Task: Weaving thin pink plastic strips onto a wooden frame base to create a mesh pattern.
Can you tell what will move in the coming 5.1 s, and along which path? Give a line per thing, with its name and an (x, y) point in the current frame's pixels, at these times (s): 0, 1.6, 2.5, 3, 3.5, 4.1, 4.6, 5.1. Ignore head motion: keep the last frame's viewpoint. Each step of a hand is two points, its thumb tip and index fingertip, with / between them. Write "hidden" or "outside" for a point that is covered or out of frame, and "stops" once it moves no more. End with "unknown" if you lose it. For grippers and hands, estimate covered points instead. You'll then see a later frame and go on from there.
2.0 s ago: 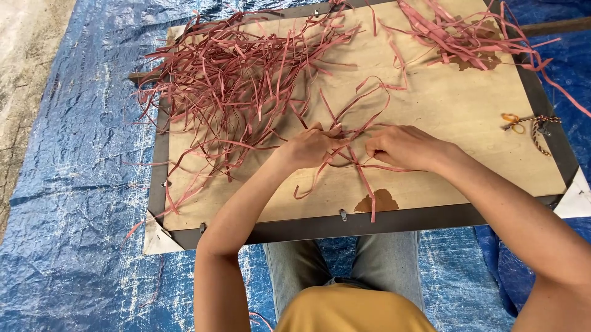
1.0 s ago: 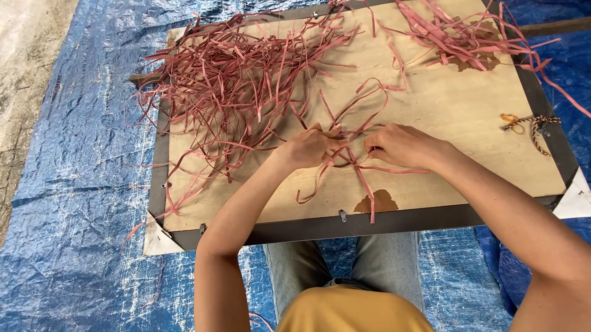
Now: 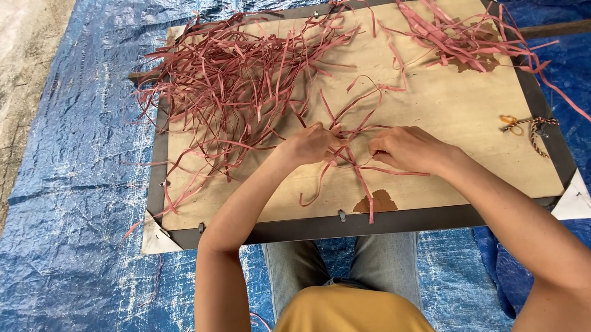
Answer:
right hand: (375, 157)/(376, 159) (364, 179)/(373, 158) (362, 172)/(370, 162) (360, 169)/(368, 162) (349, 167)/(361, 159) (345, 168)/(359, 161) (349, 165)/(354, 159) (349, 164)/(359, 163)

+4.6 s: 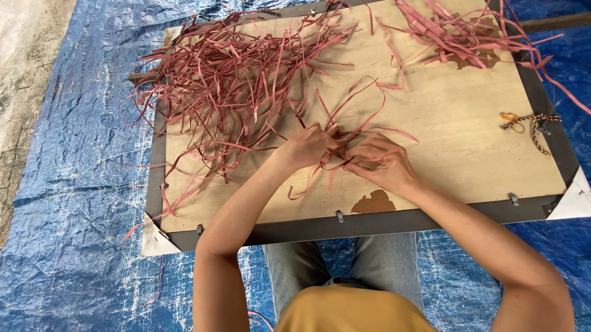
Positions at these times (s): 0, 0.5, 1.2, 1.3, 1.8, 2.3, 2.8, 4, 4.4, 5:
left hand: (327, 163)/(340, 147) (328, 162)/(344, 145) (331, 163)/(337, 153) (334, 163)/(338, 152) (333, 162)/(333, 155) (328, 149)/(326, 156) (334, 167)/(343, 147) (334, 167)/(346, 144) (332, 166)/(341, 146) (335, 160)/(344, 146)
right hand: (345, 166)/(350, 159) (346, 165)/(356, 163) (343, 164)/(347, 154) (341, 162)/(345, 153) (344, 163)/(341, 156) (347, 170)/(344, 165) (361, 175)/(352, 171) (367, 149)/(366, 140) (368, 155)/(357, 129) (372, 150)/(357, 136)

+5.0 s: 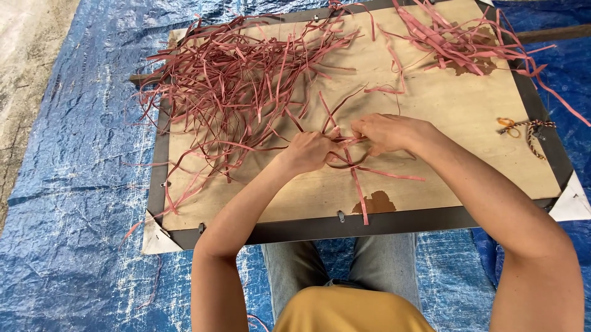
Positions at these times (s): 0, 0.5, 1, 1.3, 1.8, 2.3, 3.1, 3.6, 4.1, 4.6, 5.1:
left hand: (338, 162)/(347, 148) (350, 167)/(348, 143) (348, 171)/(346, 143) (347, 168)/(345, 142) stops
right hand: (374, 152)/(360, 138) (371, 153)/(360, 136) (377, 157)/(365, 134) (382, 158)/(366, 136) (378, 132)/(380, 137) (385, 135)/(386, 145) (375, 131)/(377, 136) (369, 137)/(364, 129) (356, 134)/(346, 130) (344, 134)/(336, 124) (353, 128)/(346, 119)

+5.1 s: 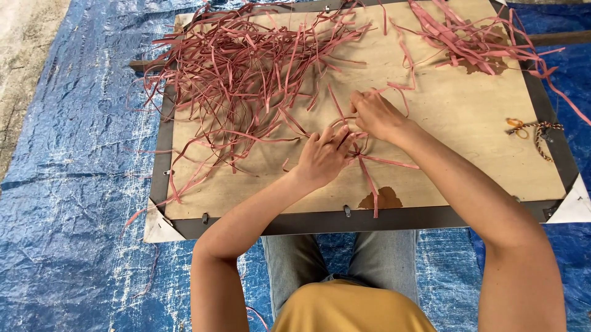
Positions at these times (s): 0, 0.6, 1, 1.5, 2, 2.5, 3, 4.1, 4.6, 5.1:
right hand: (362, 121)/(356, 112) (369, 124)/(360, 116) (367, 130)/(359, 121) (371, 127)/(364, 118) (376, 129)/(369, 114) (380, 124)/(375, 114) (371, 128)/(363, 119) (377, 124)/(374, 126) (375, 117)/(377, 118) (374, 123)/(378, 122)

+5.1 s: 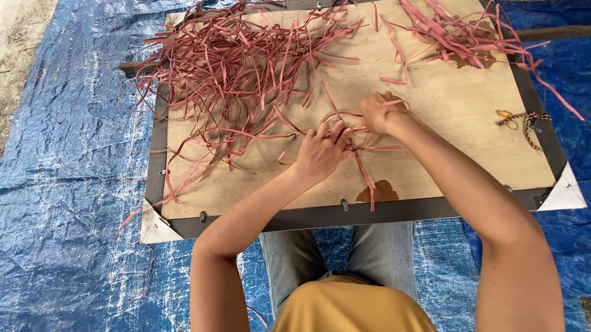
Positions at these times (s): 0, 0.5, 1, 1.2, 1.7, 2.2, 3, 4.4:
partly woven bunch of pink strips: (350, 137) (350, 138) (351, 138) (352, 137) (349, 135) (348, 133) (348, 131) (339, 131)
left hand: (350, 155)/(349, 132) (349, 156)/(350, 131) (348, 156)/(350, 131) (351, 155)/(350, 130) (316, 130)/(312, 126) (313, 116)/(305, 112) (326, 151)/(317, 146) (318, 143)/(319, 136)
right hand: (368, 119)/(373, 118) (363, 121)/(361, 124) (364, 132)/(358, 123) (366, 128)/(360, 121) (371, 133)/(362, 122) (372, 126)/(365, 118) (370, 123)/(368, 112) (361, 125)/(357, 114)

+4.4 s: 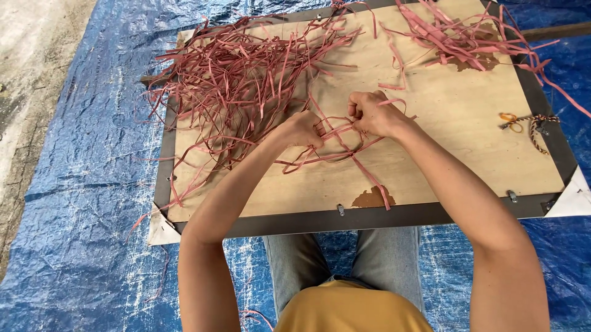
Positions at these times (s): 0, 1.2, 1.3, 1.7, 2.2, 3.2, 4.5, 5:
left hand: (318, 147)/(319, 140) (330, 143)/(328, 135) (327, 140)/(325, 134) (334, 132)/(333, 124) (335, 130)/(334, 126) (328, 130)/(330, 130) (329, 129)/(332, 128) (328, 127)/(329, 125)
right hand: (358, 128)/(353, 118) (350, 127)/(342, 118) (349, 128)/(341, 119) (346, 128)/(337, 124) (344, 129)/(336, 123) (363, 142)/(366, 134) (341, 136)/(349, 124) (340, 131)/(344, 127)

